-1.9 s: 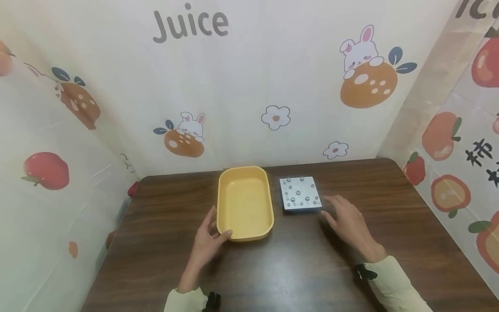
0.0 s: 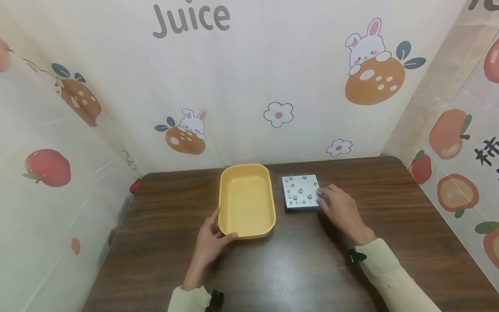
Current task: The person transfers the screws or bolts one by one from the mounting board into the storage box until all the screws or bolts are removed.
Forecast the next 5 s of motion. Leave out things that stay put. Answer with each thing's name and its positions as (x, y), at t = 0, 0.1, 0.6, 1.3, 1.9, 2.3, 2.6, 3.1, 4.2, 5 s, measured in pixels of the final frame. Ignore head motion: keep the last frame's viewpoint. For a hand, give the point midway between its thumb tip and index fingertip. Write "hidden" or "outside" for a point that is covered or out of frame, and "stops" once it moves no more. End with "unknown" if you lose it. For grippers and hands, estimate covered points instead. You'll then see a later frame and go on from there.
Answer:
silver metal bolt: (319, 195) (319, 195) (317, 195) (317, 195) (318, 196) (318, 195) (318, 195) (318, 194) (309, 197) (301, 195)
right hand: (320, 196) (320, 197) (319, 198) (319, 197) (319, 197) (320, 196) (320, 197) (320, 195) (309, 199) (301, 198)

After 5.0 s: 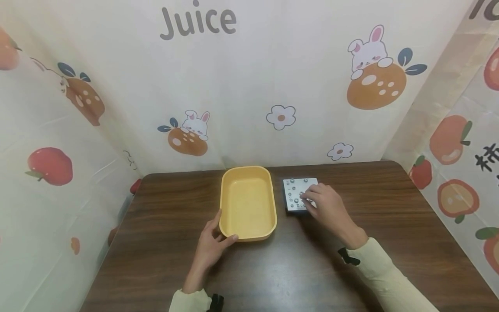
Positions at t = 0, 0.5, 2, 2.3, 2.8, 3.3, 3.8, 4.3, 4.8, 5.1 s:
silver metal bolt: (302, 198) (298, 199) (271, 208) (267, 208) (260, 208) (255, 206) (249, 207) (245, 208) (242, 210) (240, 209)
right hand: (303, 201) (298, 203) (272, 210) (269, 211) (261, 210) (255, 208) (249, 208) (247, 208) (242, 208) (239, 208)

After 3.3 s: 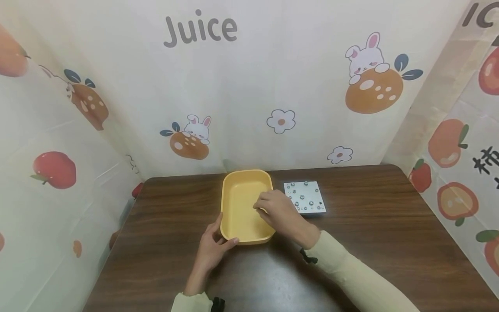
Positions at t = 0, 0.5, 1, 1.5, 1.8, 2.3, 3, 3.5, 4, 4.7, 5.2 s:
silver metal bolt: (256, 209) (250, 209) (246, 211) (242, 212) (241, 212) (239, 213) (237, 215) (236, 216) (235, 216) (236, 218) (238, 223)
right hand: (256, 211) (250, 211) (248, 211) (242, 211) (240, 210) (238, 210) (237, 212) (236, 213) (234, 212) (236, 214) (237, 217)

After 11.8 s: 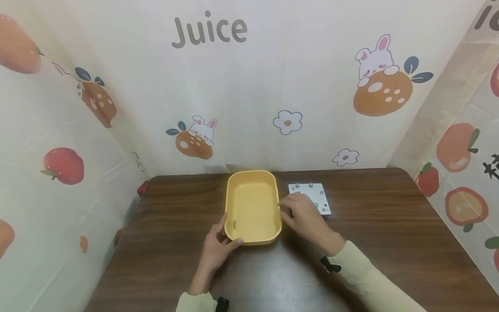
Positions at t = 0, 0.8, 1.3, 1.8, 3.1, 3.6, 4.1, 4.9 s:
right hand: (279, 211) (301, 207) (308, 208) (314, 210) (324, 212) stops

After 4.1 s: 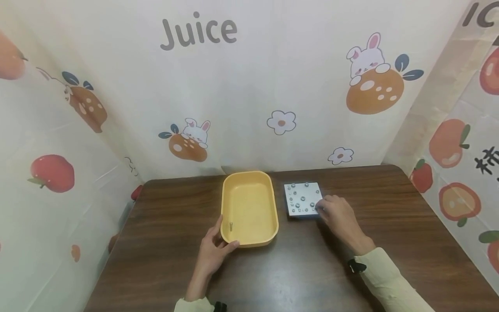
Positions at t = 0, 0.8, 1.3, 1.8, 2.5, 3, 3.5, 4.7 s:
silver metal bolt: (318, 209) (320, 209) (319, 209) (320, 208) (321, 206) (319, 205) (313, 207) (299, 208)
right hand: (319, 210) (320, 211) (320, 211) (321, 211) (324, 208) (320, 206) (314, 208) (299, 209)

